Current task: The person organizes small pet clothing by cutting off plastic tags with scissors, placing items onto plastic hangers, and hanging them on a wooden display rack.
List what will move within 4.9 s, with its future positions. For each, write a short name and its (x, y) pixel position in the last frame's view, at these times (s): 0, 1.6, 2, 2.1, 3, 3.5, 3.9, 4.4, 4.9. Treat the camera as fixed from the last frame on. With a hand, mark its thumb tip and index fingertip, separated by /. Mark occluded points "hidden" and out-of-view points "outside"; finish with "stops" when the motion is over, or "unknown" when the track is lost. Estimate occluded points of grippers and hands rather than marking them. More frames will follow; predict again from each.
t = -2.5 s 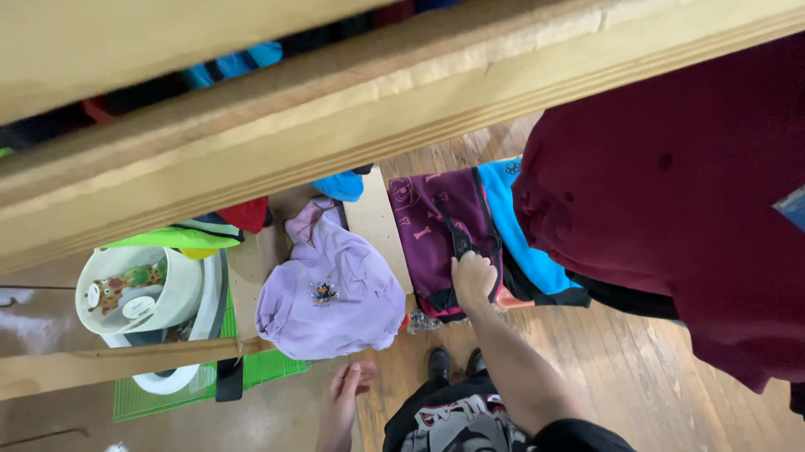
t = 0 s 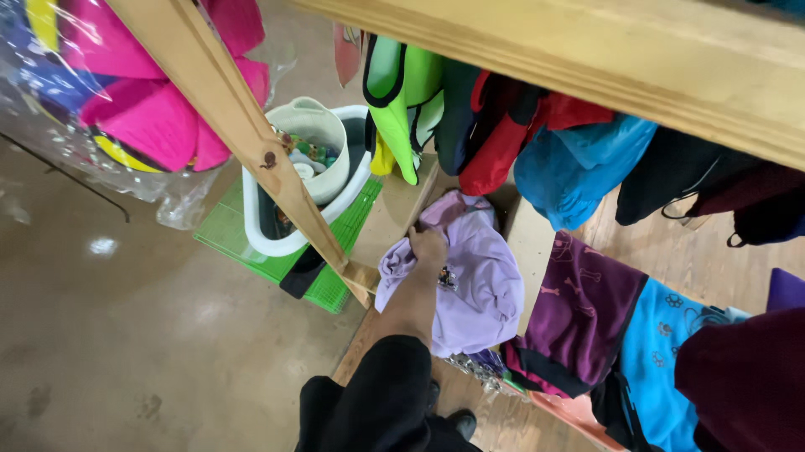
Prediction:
lilac pet hoodie with cartoon print: (465, 279) (595, 420) outside outside outside outside outside outside outside
black plastic hanger: hidden hidden outside outside outside outside outside outside (596, 445)
left hand: (442, 239)/(434, 244) (540, 394)/(570, 380) outside/(653, 438) outside outside outside outside outside outside/(587, 432)

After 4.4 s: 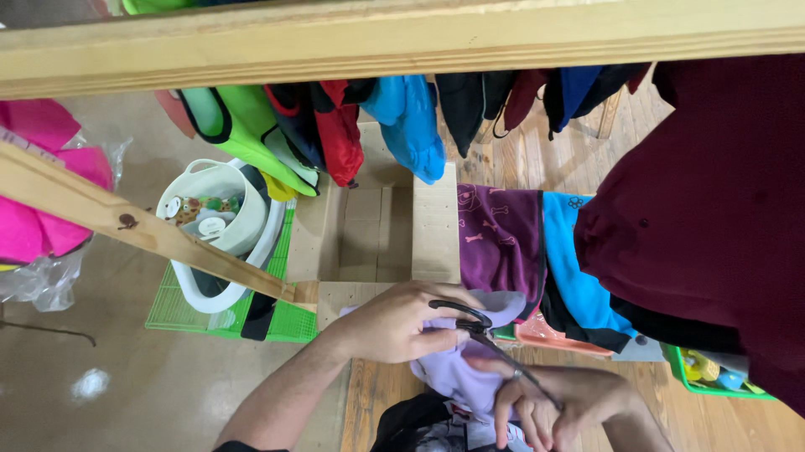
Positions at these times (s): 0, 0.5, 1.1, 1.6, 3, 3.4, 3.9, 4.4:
lilac pet hoodie with cartoon print: (463, 358) (463, 339) (487, 318) (523, 321) (504, 289) (504, 257) (501, 232) (576, 234)
black plastic hanger: (478, 329) (474, 311) (454, 297) (488, 325) (574, 228) (580, 178) (582, 150) (735, 149)
left hand: (466, 336)/(486, 324) (470, 323)/(471, 306) (456, 307)/(454, 287) (483, 338)/(501, 317) (454, 258)/(437, 264) (447, 211)/(448, 211) (453, 169)/(461, 162) (453, 169)/(464, 154)
right hand: (571, 432)/(471, 360) (471, 397)/(486, 371) (531, 372)/(547, 360) (568, 360)/(570, 343) (599, 282)/(600, 293) (597, 236)/(592, 226) (575, 200)/(594, 197) (691, 212)/(714, 185)

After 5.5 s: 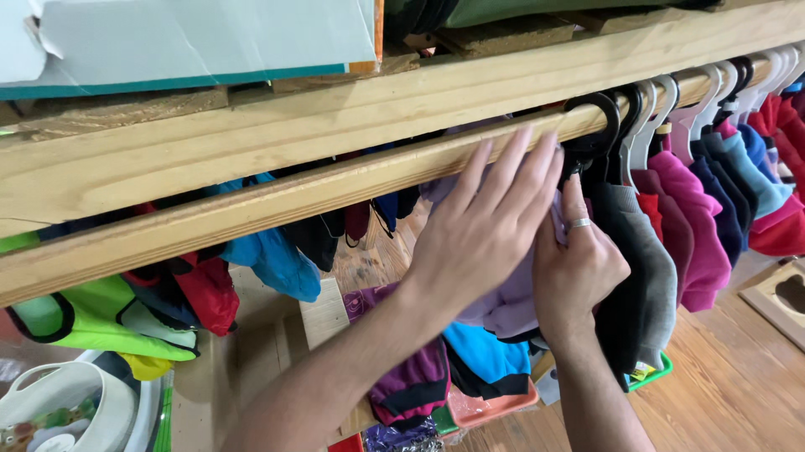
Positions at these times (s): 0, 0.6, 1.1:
lilac pet hoodie with cartoon print: (506, 282) (502, 283) (493, 264)
black plastic hanger: (579, 153) (567, 156) (560, 160)
left hand: (542, 203)/(558, 160) (542, 139)/(558, 97) (466, 247)/(478, 213)
right hand: (555, 203)/(577, 179) (536, 209)/(548, 164) (540, 230)/(554, 187)

